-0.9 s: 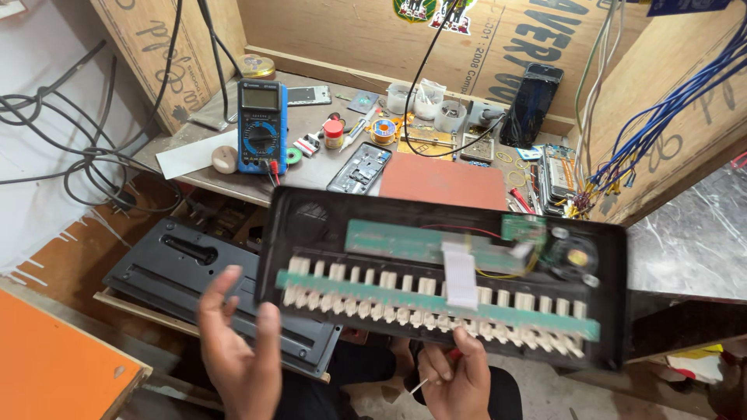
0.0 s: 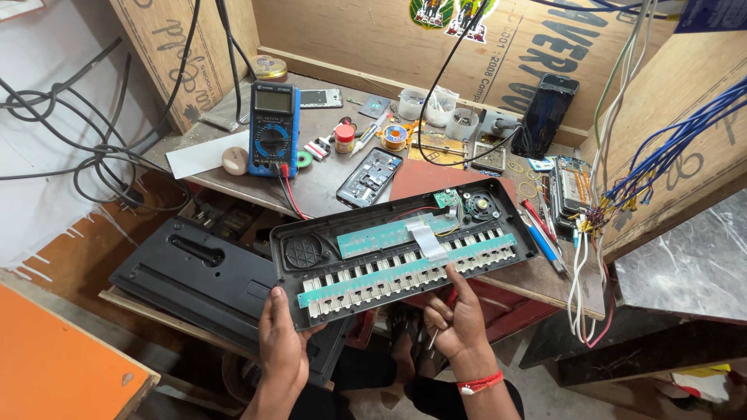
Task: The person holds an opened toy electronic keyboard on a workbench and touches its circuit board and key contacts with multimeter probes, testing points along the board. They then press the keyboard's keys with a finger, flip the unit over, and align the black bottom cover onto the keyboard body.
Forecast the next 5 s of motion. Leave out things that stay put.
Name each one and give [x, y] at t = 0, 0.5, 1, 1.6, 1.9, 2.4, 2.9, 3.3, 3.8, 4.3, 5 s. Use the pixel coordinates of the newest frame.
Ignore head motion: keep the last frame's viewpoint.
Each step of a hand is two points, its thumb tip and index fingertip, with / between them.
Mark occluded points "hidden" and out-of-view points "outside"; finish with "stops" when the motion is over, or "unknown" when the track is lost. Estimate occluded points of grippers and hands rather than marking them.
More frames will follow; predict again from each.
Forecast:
opened toy keyboard body: [403, 251] [402, 237] [401, 235] [406, 231] stops
black keyboard bottom cover: [231, 296] [231, 296] [231, 296] [231, 296] [231, 296] [231, 296] [231, 301] [229, 302] [228, 306] [236, 310] [271, 322]
small red-handled screwdriver: [445, 315] [454, 313] [453, 344] [379, 343] [377, 355] [374, 354] [372, 356] [364, 357] [363, 360] [369, 361] [403, 374]
left hand: [275, 291]/[300, 284] [280, 271]/[303, 266] [275, 276]/[306, 269] [217, 342]/[240, 345] [227, 358]/[249, 363] [232, 369]/[253, 373] [236, 369]/[254, 372] [237, 366]/[255, 369] stops
right hand: [453, 270]/[438, 269] [458, 274]/[445, 273] [452, 310]/[431, 300] [355, 339]/[364, 320] [357, 340]/[355, 342] [353, 337]/[354, 332] [347, 342]/[350, 334] [342, 344]/[342, 334] [343, 350]/[346, 336] [349, 348]/[351, 339] [383, 366]/[383, 352]

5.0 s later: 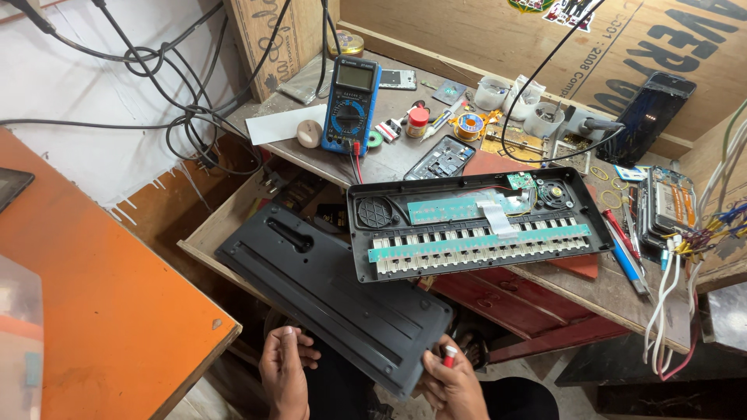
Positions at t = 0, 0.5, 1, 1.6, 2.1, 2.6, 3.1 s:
black keyboard bottom cover: [335, 296] [388, 334] [440, 392] [509, 415] [542, 361] [509, 284] [483, 220]
small red-handled screwdriver: [447, 367] [526, 415] outside outside [746, 407] [695, 279] [640, 198]
left hand: [288, 329]/[303, 333] [256, 321]/[254, 319] [270, 315]/[276, 306] [341, 350]/[352, 329] [349, 321]/[352, 291] [348, 288]/[343, 257] [356, 221]/[344, 208]
right hand: [428, 356]/[429, 342] [507, 403]/[500, 376] outside/[547, 404] outside [713, 375]/[697, 367] [654, 259]/[648, 256] [597, 185]/[593, 187]

